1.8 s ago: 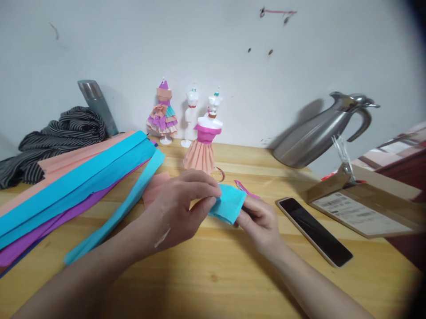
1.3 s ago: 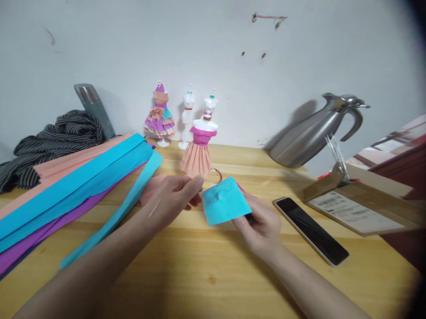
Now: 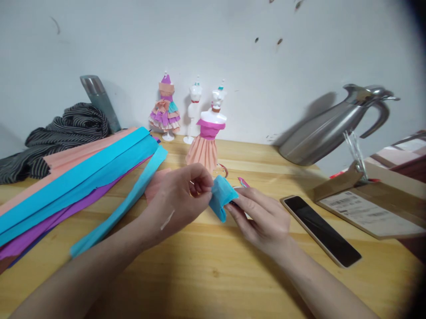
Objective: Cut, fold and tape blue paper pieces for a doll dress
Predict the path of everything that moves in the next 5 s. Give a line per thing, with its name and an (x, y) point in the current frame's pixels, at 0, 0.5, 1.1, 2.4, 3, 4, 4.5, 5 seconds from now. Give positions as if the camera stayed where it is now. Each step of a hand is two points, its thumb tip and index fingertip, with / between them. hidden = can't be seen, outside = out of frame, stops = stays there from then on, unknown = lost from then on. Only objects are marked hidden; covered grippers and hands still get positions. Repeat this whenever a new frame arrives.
small folded blue paper piece: (222, 197) (221, 201) (218, 208) (218, 202) (219, 210) (228, 215) (231, 222) hidden
blue-handled thread snips: (240, 208) hidden hidden (231, 207) (265, 205) (239, 196) (238, 199) hidden
left hand: (211, 193)/(210, 191) (213, 195)/(212, 187) (215, 206)/(216, 195) (202, 195)/(215, 189) (225, 211)/(214, 198) (231, 216)/(219, 203) (219, 217)/(221, 213) (221, 179)/(219, 198)
right hand: (228, 203)/(224, 198) (228, 205)/(222, 201) (238, 210)/(224, 205) (241, 207)/(228, 199) (244, 206)/(241, 194) (225, 216)/(219, 190) (228, 222)/(214, 192) unknown

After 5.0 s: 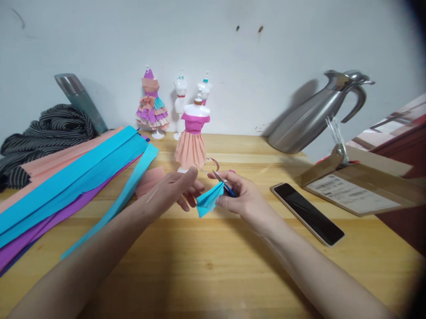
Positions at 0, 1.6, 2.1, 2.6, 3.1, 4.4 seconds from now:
small folded blue paper piece: hidden (216, 195) (218, 199) (202, 205) (193, 210) hidden
blue-handled thread snips: hidden (230, 189) (252, 192) (245, 175) (241, 191) (237, 194)
roll of white double-sided tape: (229, 190) (229, 190) (229, 190) (229, 190) (235, 192) (225, 205)
left hand: (205, 174)/(207, 193) (203, 203)/(203, 211) (204, 207)/(204, 215) (203, 209)/(199, 203) (192, 191)/(179, 197) unknown

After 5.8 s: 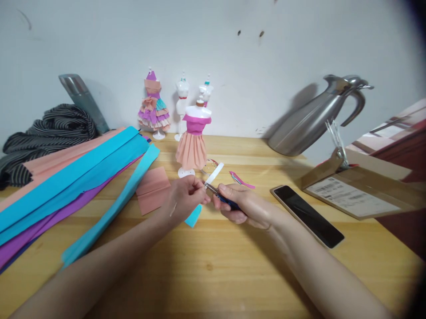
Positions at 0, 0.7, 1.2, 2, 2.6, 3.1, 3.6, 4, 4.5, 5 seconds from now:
blue-handled thread snips: (224, 198) (218, 196) (227, 199) (239, 203) (242, 194) (235, 204) (240, 188) (239, 189) (243, 200) (237, 214)
roll of white double-sided tape: (214, 175) (214, 176) (212, 178) (218, 191) (217, 193) (214, 192) stops
left hand: (206, 191)/(203, 194) (204, 191)/(201, 195) (202, 193)/(199, 196) (210, 203)/(208, 209) (217, 201)/(213, 203) (221, 200)/(213, 206) (217, 195)/(217, 197) (210, 195)/(213, 202) (214, 194)/(211, 201) (216, 198)/(212, 205)
right hand: (215, 185)/(218, 206) (212, 187)/(222, 204) (219, 189)/(231, 205) (239, 221)/(231, 205) (219, 200)/(216, 193) (227, 198)/(228, 209) (221, 187)/(225, 200) (216, 192)/(224, 204) (219, 195)/(217, 198) (229, 202)/(219, 208)

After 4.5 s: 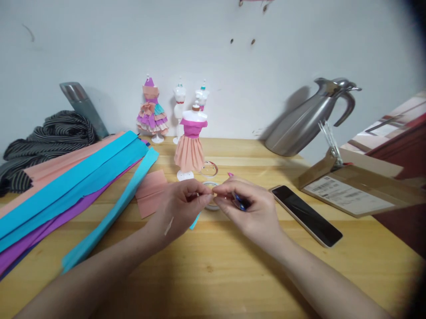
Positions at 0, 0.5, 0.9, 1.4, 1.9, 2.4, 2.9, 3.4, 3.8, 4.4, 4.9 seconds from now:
small folded blue paper piece: (194, 222) (194, 222) (194, 222) (187, 215) (201, 200) (205, 200) stops
blue-handled thread snips: (239, 200) (234, 214) (244, 191) (220, 188) (243, 179) (233, 195) (231, 200) (226, 200) (227, 198) stops
left hand: (211, 195)/(209, 202) (214, 199)/(210, 206) (207, 193)/(207, 203) (182, 207)/(185, 207) (202, 201)/(197, 200) (209, 202)/(205, 196) (205, 202)/(209, 201) (207, 202)/(215, 189) (207, 203)/(216, 194) (208, 204)/(214, 204) (210, 205)/(217, 208)
right hand: (216, 196)/(214, 199) (226, 202)/(216, 209) (222, 191)/(228, 197) (205, 200)/(214, 197) (225, 191)/(230, 193) (216, 200)/(232, 208) (219, 200)/(231, 213) (217, 201)/(224, 212) (216, 201)/(227, 212) (213, 201)/(221, 208) (213, 201)/(223, 207)

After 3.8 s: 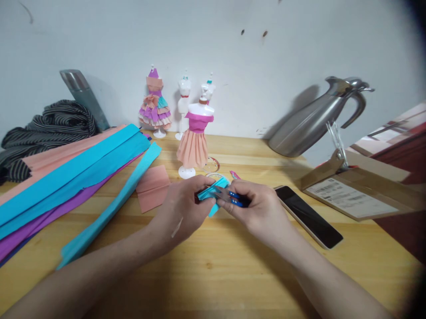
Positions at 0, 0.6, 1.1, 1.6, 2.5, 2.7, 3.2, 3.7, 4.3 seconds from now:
small folded blue paper piece: (212, 195) (212, 197) (213, 198) (214, 194) (208, 191) (208, 192) (207, 192) (203, 179) (209, 185)
blue-handled thread snips: (231, 196) (230, 193) (232, 194) (230, 193) (231, 202) (231, 203) (233, 210) (246, 196) (241, 202)
left hand: (210, 200)/(220, 191) (212, 201)/(218, 201) (213, 202)/(220, 205) (214, 200)/(221, 204) (203, 195)/(215, 196) (203, 196)/(216, 195) (206, 197)/(215, 197) (207, 179)/(204, 179) (214, 188)/(211, 187)
right hand: (220, 198)/(231, 210) (217, 197)/(224, 205) (217, 198)/(227, 205) (217, 198)/(226, 203) (215, 203)/(222, 215) (216, 204)/(224, 218) (217, 212)/(212, 217) (236, 204)/(227, 191) (233, 203)/(228, 208)

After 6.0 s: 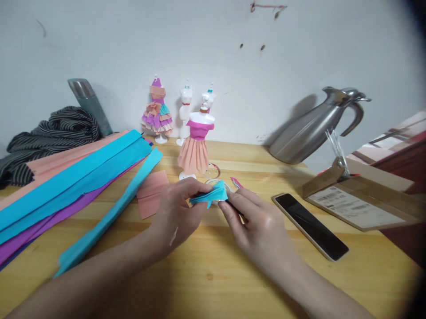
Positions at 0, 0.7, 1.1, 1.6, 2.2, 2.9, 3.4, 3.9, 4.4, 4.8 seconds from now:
small folded blue paper piece: (212, 194) (213, 191) (216, 190) (220, 192) (216, 198) (208, 205) (203, 208) stops
blue-handled thread snips: (238, 211) (234, 207) (235, 207) (237, 207) (234, 205) hidden hidden (227, 213) hidden hidden
left hand: (209, 196)/(215, 195) (202, 196)/(214, 194) (201, 194)/(217, 191) (201, 195)/(214, 191) (200, 188)/(209, 191) (196, 198)/(196, 205) (194, 201)/(193, 210) (193, 201)/(192, 207) unknown
right hand: (225, 202)/(220, 210) (217, 199)/(217, 210) (220, 199)/(220, 208) (223, 200)/(216, 198) (225, 200)/(217, 199) (220, 208)/(209, 197) (219, 210)/(207, 202) (213, 209)/(205, 215) (216, 207)/(204, 204) (223, 204)/(214, 201)

